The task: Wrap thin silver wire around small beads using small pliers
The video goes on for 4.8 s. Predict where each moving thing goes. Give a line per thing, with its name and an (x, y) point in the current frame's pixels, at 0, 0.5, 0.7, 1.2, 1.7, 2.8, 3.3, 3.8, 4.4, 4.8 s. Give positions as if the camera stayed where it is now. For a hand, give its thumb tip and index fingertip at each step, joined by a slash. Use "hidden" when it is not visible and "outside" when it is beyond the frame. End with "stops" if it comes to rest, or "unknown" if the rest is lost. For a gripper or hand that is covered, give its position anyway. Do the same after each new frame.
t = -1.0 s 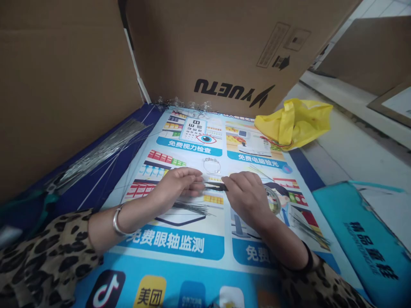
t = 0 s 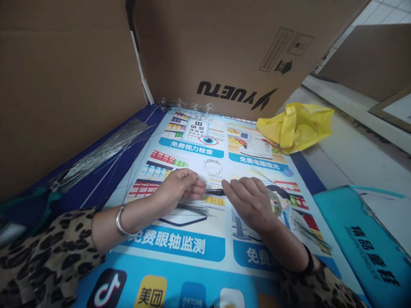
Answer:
small yellow-handled pliers: (218, 192) (218, 193) (218, 194) (218, 196) (218, 198) (209, 199) (208, 200) (208, 199) (214, 204) (217, 204)
left hand: (201, 176)/(200, 181) (202, 177)/(200, 182) (203, 177)/(200, 183) (204, 178)/(202, 185) (203, 175)/(201, 181) (205, 181)/(201, 188) (207, 182)/(202, 189) (204, 179)/(203, 186) (204, 193)/(210, 195) (203, 193)/(207, 191)
right hand: (230, 190)/(222, 185) (229, 190)/(223, 185) (228, 191)/(222, 186) (227, 192)/(222, 186) (219, 201)/(222, 203) (220, 198)/(214, 189) (218, 198)/(213, 191) (218, 198)/(214, 192) (215, 208)/(215, 205) (215, 207)/(214, 203)

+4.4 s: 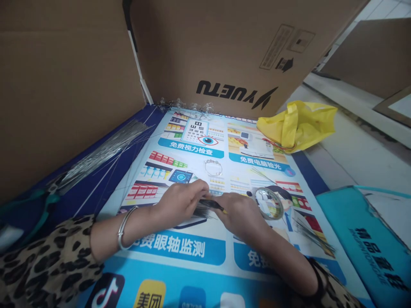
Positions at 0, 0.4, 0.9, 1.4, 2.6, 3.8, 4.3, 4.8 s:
small yellow-handled pliers: (214, 205) (216, 206) (222, 188) (228, 182) (227, 188) (227, 186) (229, 185) (217, 190)
silver wire bracelet with beads: (205, 190) (206, 190) (207, 189) (196, 188) (199, 193) (195, 202) (193, 200) (191, 200)
left hand: (203, 194)/(210, 197) (202, 195)/(207, 193) (205, 184)/(210, 189) (191, 180)/(185, 178) (198, 185)/(200, 188) (204, 193)/(207, 196) (206, 189)/(205, 190) (204, 188)/(203, 187)
right hand: (215, 209)/(215, 206) (214, 209)/(214, 204) (213, 192)/(213, 191) (220, 186)/(220, 187) (222, 188)/(219, 188) (218, 188)/(218, 187) (223, 188)/(220, 182) (223, 192)/(218, 189)

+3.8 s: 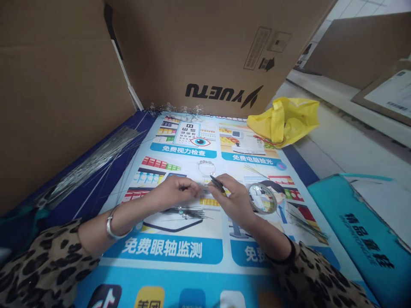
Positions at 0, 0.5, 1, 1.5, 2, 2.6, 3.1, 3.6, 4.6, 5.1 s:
small yellow-handled pliers: (219, 185) (221, 184) (211, 190) (210, 192) (210, 192) (211, 194) (209, 195) (209, 198) (213, 191) (201, 204)
silver wire bracelet with beads: (189, 204) (187, 202) (185, 202) (186, 200) (188, 201) (187, 203) (187, 205) (182, 203) (186, 194) (194, 194)
left hand: (198, 193)/(200, 196) (199, 189)/(198, 191) (197, 189)/(197, 188) (197, 189)/(193, 186) (197, 189)/(192, 185) (197, 190)/(194, 186) (197, 192)/(194, 188) (197, 196)/(195, 190) (194, 182)/(192, 179) (198, 185)/(197, 180)
right hand: (211, 187)/(211, 187) (216, 187)/(212, 181) (217, 191)/(212, 188) (215, 193)/(212, 191) (216, 192)/(212, 190) (215, 195)/(213, 192) (215, 196)/(209, 190) (214, 199)/(208, 194) (209, 195)/(211, 196) (199, 213)/(191, 211)

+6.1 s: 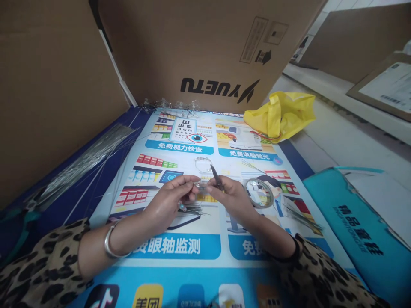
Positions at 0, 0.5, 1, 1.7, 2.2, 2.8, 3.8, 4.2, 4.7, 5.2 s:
small yellow-handled pliers: (218, 180) (223, 177) (220, 178) (223, 179) (221, 181) (219, 184) (208, 187) stops
silver wire bracelet with beads: (193, 197) (196, 200) (197, 203) (201, 204) (196, 215) (195, 219) (188, 198) stops
left hand: (195, 182)/(200, 181) (201, 187)/(201, 191) (200, 186)/(198, 192) (199, 192)/(203, 174) (204, 199)/(199, 204) (205, 201)/(199, 212) (195, 181)/(192, 187) (194, 183)/(192, 189) stops

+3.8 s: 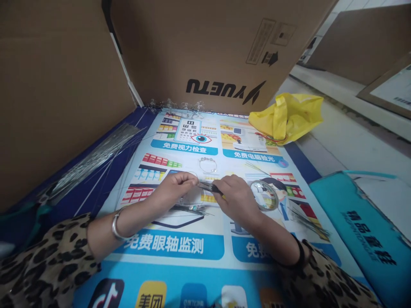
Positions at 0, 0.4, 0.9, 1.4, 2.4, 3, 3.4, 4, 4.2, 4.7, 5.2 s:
small yellow-handled pliers: (212, 187) (212, 188) (212, 188) (212, 188) (214, 192) (212, 196) (207, 200) (209, 196) (213, 190) stops
silver wire bracelet with beads: (193, 198) (194, 197) (193, 197) (193, 197) (189, 199) (183, 204) (178, 211) (183, 207) (187, 201) stops
left hand: (199, 181)/(196, 187) (198, 183)/(196, 189) (196, 183)/(197, 189) (197, 184)/(199, 189) (199, 184)/(196, 190) (196, 192)/(193, 198) (197, 200)/(193, 206) (197, 196)/(193, 201) (198, 188)/(194, 195) stops
right hand: (216, 191)/(214, 189) (216, 190)/(216, 189) (218, 191)/(217, 190) (217, 191)/(217, 191) (212, 194)/(215, 198) (211, 199)/(209, 198) (212, 201)/(208, 199) (215, 197)/(209, 195) (215, 194)/(212, 191) (217, 193)/(215, 192) (220, 193)/(220, 195)

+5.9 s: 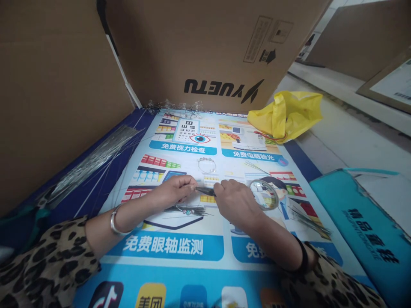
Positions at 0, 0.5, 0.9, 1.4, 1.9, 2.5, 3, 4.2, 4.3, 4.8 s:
small yellow-handled pliers: (209, 191) (209, 191) (212, 187) (211, 190) (211, 198) (197, 221) (201, 215) (214, 199) (213, 198) (215, 193)
silver wire bracelet with beads: (189, 200) (189, 201) (187, 199) (186, 200) (183, 180) (186, 185) (186, 185) (193, 184) (194, 182) hidden
left hand: (199, 186)/(194, 194) (198, 186)/(193, 194) (199, 186)/(195, 193) (199, 188)/(196, 193) (184, 169)/(183, 175) (186, 168)/(186, 174) (188, 167)/(190, 172) (192, 198)/(190, 203) (193, 198)/(193, 202) (195, 200)/(203, 201)
right hand: (221, 192)/(220, 196) (221, 192)/(220, 195) (216, 191)/(217, 192) (216, 192)/(217, 193) (208, 200)/(208, 199) (208, 213)/(210, 218) (209, 213)/(208, 214) (212, 208)/(212, 211) (210, 208)/(212, 210) (209, 206)/(211, 206)

